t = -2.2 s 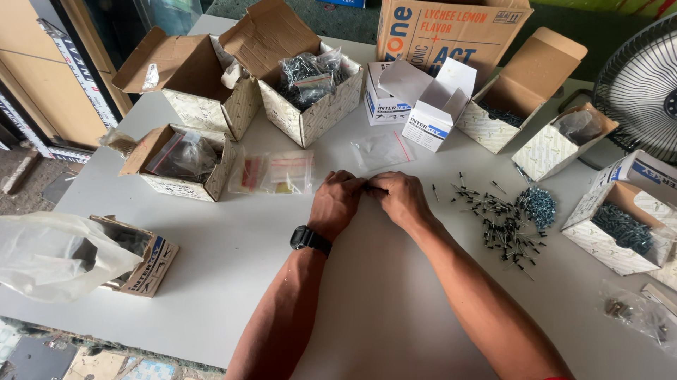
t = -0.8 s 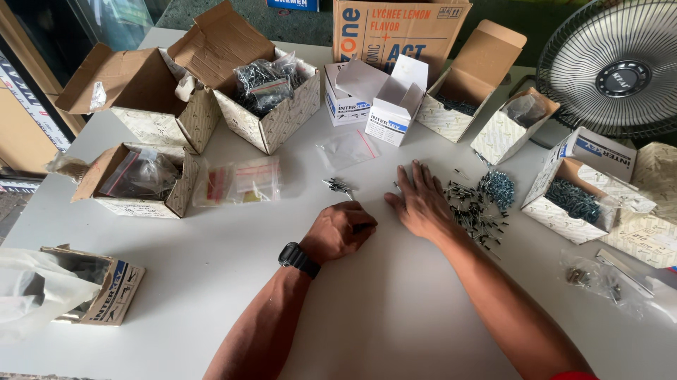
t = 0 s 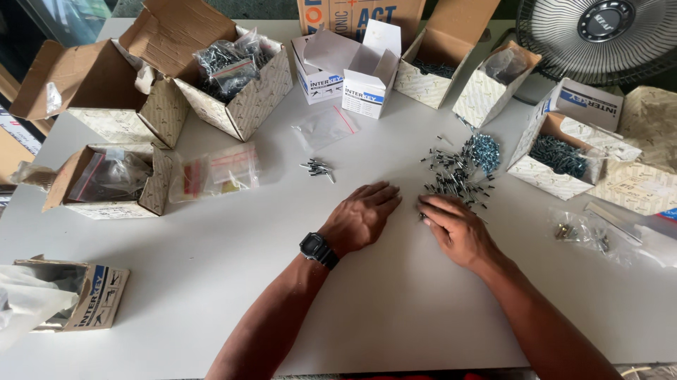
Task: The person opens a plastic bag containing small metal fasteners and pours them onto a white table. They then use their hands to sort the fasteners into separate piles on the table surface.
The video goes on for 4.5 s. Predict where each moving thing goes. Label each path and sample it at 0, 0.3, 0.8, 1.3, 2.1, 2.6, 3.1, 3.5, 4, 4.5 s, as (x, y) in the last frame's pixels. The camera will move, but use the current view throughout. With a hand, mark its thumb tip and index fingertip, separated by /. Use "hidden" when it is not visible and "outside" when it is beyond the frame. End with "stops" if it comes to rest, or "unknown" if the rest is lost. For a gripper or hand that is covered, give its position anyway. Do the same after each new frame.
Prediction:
small bunch of black-headed rivets: (422, 215) (429, 214) (400, 224) (398, 224) (391, 231) (396, 242) (396, 242) (396, 242) (396, 242) (391, 245)
left hand: (383, 213)/(400, 201) (376, 218)/(390, 219) (385, 217)/(397, 209) (395, 235)/(402, 220) (384, 233)/(384, 230) (328, 193)/(333, 186) (348, 201)/(346, 205) (366, 214)/(363, 219) (375, 220)/(378, 216) (391, 215)/(384, 220)
right hand: (429, 220)/(418, 206) (431, 218)/(426, 204) (414, 225)/(410, 194) (411, 229)/(405, 220) (428, 220)/(428, 219) (427, 217)/(427, 216) stops

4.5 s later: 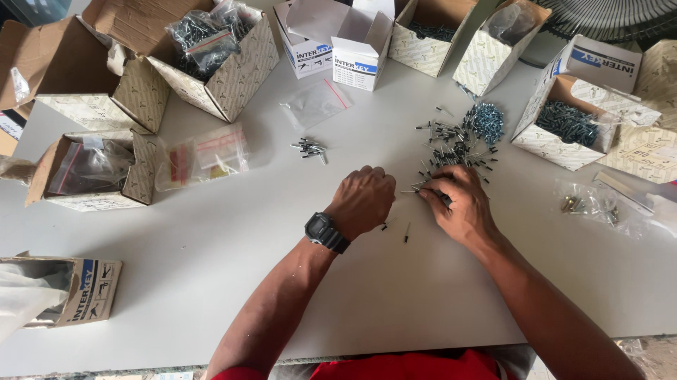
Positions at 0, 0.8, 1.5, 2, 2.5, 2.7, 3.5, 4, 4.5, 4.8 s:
left hand: (387, 193)/(380, 198) (416, 184)/(423, 184) (375, 213)/(374, 210) (381, 229)/(382, 219) (380, 235)/(379, 219) (376, 236)/(380, 219) (369, 227)/(377, 212) (367, 227)/(377, 213) (367, 227)/(377, 213) (368, 219)/(376, 212)
right hand: (424, 189)/(426, 189) (427, 192)/(428, 189) (410, 236)/(407, 231) (398, 221)/(399, 218) (413, 196)/(413, 194) (409, 210)/(410, 207) (395, 239)/(399, 213) (400, 233)/(394, 207) (401, 229)/(394, 206) (400, 234)/(389, 212)

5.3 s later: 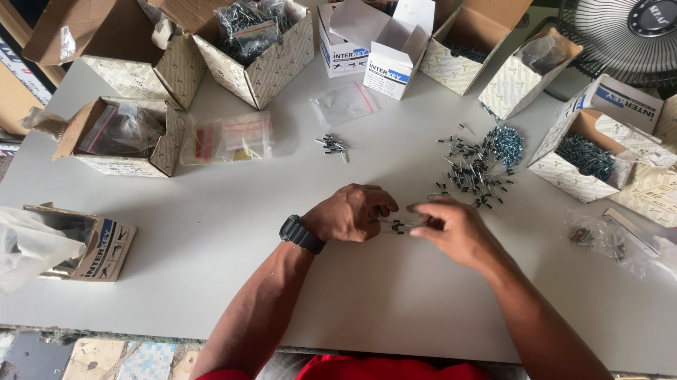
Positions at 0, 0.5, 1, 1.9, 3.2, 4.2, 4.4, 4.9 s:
left hand: (376, 224)/(394, 215) (372, 206)/(391, 202) (379, 190)/(389, 184) (382, 188)/(389, 182) (381, 190)/(389, 184) (380, 189)/(389, 184) (381, 191)/(389, 184) (383, 196)/(391, 189)
right hand: (416, 227)/(411, 217) (465, 198)/(461, 184) (454, 192)/(448, 181) (457, 192)/(451, 183) (443, 206)/(444, 176) (458, 209)/(454, 189) (453, 216)/(448, 196) (446, 201)/(449, 178)

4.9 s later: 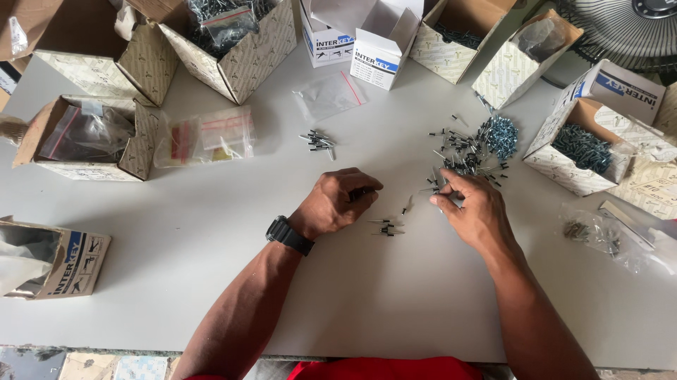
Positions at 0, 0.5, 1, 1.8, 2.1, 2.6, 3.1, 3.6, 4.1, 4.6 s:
small bunch of black-headed rivets: (387, 227) (387, 227) (387, 227) (384, 228) (388, 225) (385, 187) (352, 130) stops
left hand: (371, 195)/(379, 188) (391, 198)/(394, 194) (385, 209)/(388, 210) (381, 243)/(376, 223) (383, 235)/(380, 228) (383, 182)/(378, 186) (349, 130)/(350, 127) (341, 133)/(352, 125) (335, 128)/(351, 120) (375, 183)/(380, 176)
right hand: (437, 197)/(441, 173) (428, 194)/(426, 180) (421, 200)/(421, 190) (395, 243)/(393, 206) (394, 234)/(389, 218) (391, 191)/(386, 187) (358, 129)/(354, 126) (361, 141)/(359, 123) (372, 134)/(367, 126) (379, 201)/(382, 177)

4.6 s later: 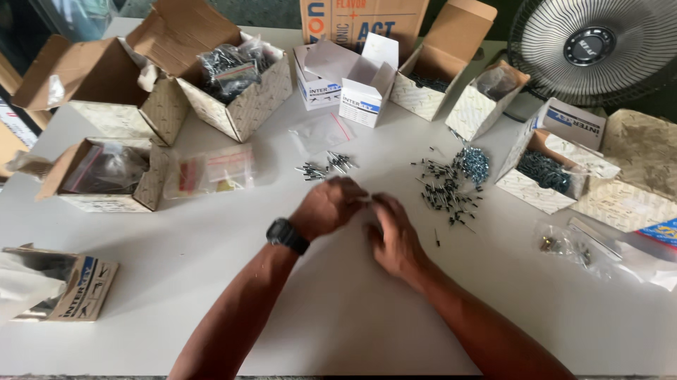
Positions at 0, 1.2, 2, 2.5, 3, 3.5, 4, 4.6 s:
left hand: (363, 206)/(368, 199) (399, 247)/(403, 231) (380, 247)/(397, 218) stops
right hand: (367, 222)/(369, 200) (399, 279)/(411, 232) (447, 244)/(451, 224) (444, 244)/(440, 238) (410, 243)/(401, 234) (467, 239)/(475, 226) (451, 221)/(449, 207) (433, 237)/(428, 228)

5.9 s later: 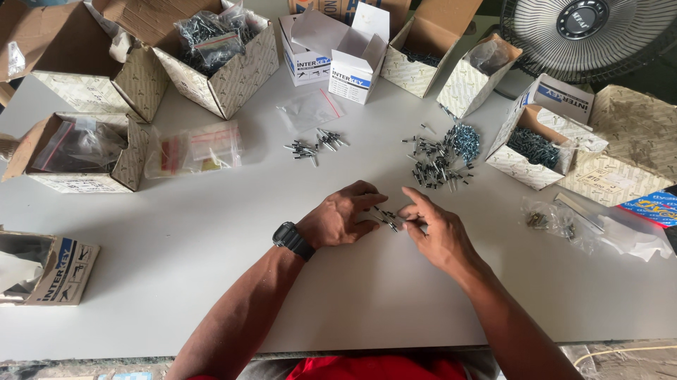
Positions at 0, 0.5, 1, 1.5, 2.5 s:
right hand: (411, 225)/(405, 189) (400, 213)/(399, 179) (435, 191)/(430, 182) (440, 205)/(438, 202) (440, 194)/(436, 172)

